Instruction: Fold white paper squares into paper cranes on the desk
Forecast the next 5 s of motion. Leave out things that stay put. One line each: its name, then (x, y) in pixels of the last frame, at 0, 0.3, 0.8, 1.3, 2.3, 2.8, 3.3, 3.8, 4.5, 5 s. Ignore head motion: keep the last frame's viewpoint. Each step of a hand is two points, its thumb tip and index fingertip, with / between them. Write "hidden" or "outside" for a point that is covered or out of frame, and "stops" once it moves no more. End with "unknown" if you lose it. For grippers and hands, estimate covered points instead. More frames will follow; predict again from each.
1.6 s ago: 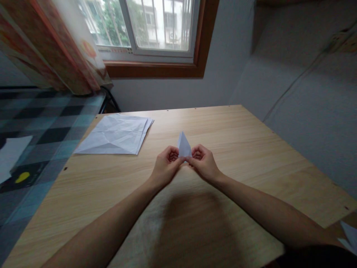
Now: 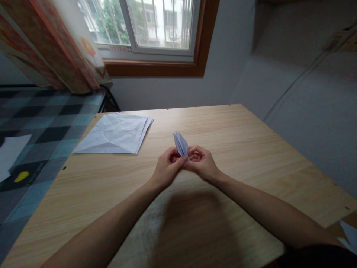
white origami paper crane: (182, 147) (185, 147) (185, 146) (186, 150) (184, 158) (185, 159) (184, 158) (184, 156) (185, 156) (187, 160)
left hand: (187, 158)/(185, 156) (184, 157)/(177, 153) (182, 157)/(175, 150) (185, 159)/(180, 157) (179, 165)/(184, 152) (179, 165)/(184, 153) (179, 164)/(183, 152) (180, 162)/(184, 151) (193, 167)/(186, 162) (185, 160)/(184, 166)
right hand: (182, 165)/(189, 157) (185, 156)/(193, 151) (188, 154)/(194, 148) (189, 154)/(194, 150) (189, 158)/(194, 144) (192, 156)/(195, 148) (191, 153)/(195, 154) (188, 153)/(193, 145) (187, 165)/(189, 160) (190, 163)/(191, 160)

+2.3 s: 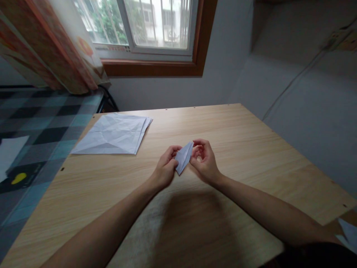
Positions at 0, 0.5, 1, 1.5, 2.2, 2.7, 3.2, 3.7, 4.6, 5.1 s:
white origami paper crane: (184, 158) (184, 159) (183, 158) (184, 156) (184, 156) (186, 160) (186, 161) (184, 157) (184, 144) (202, 135)
left hand: (178, 165)/(183, 152) (178, 165)/(183, 153) (178, 164)/(182, 152) (179, 162)/(183, 151) (192, 167)/(185, 162) (184, 160)/(183, 166) (187, 164)/(180, 165) (178, 152)/(170, 153) (167, 143)/(157, 146) (168, 144)/(160, 146)
right hand: (188, 158)/(193, 144) (191, 156)/(194, 148) (190, 153)/(194, 153) (187, 153)/(192, 145) (186, 165)/(188, 160) (190, 163)/(190, 160) (187, 158)/(190, 163) (196, 153)/(199, 160) (205, 142)/(206, 141) (216, 134)/(215, 133)

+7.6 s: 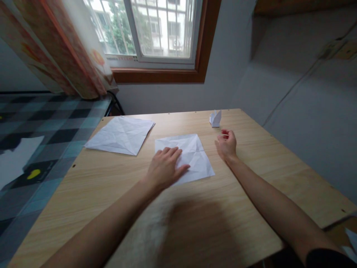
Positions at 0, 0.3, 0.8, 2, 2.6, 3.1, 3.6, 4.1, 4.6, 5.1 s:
creased white paper square: (183, 157) (182, 160) (182, 160) (183, 157) (183, 150) (182, 151) (181, 152) (181, 153) (176, 155) (172, 153)
left hand: (188, 166)/(182, 153) (178, 170)/(176, 152) (171, 168)/(166, 149) unknown
right hand: (219, 136)/(222, 131) (185, 162)/(182, 146) (196, 154)/(199, 141) (202, 157)/(201, 162) (201, 157)/(201, 158) (197, 152)/(201, 133) (182, 162)/(180, 146) (197, 165)/(198, 148) (186, 177)/(188, 159) (194, 158)/(190, 149)

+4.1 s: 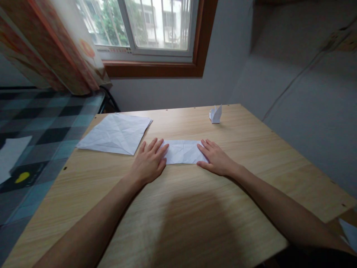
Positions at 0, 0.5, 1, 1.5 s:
creased white paper square: (181, 152) (176, 154) (172, 152) (169, 155)
left hand: (165, 158)/(169, 147) (178, 169)/(180, 169) (173, 161)/(179, 152) (177, 167)/(183, 158)
right hand: (197, 163)/(197, 146) (186, 177)/(188, 157) (195, 156)/(190, 147) (195, 164)/(191, 165)

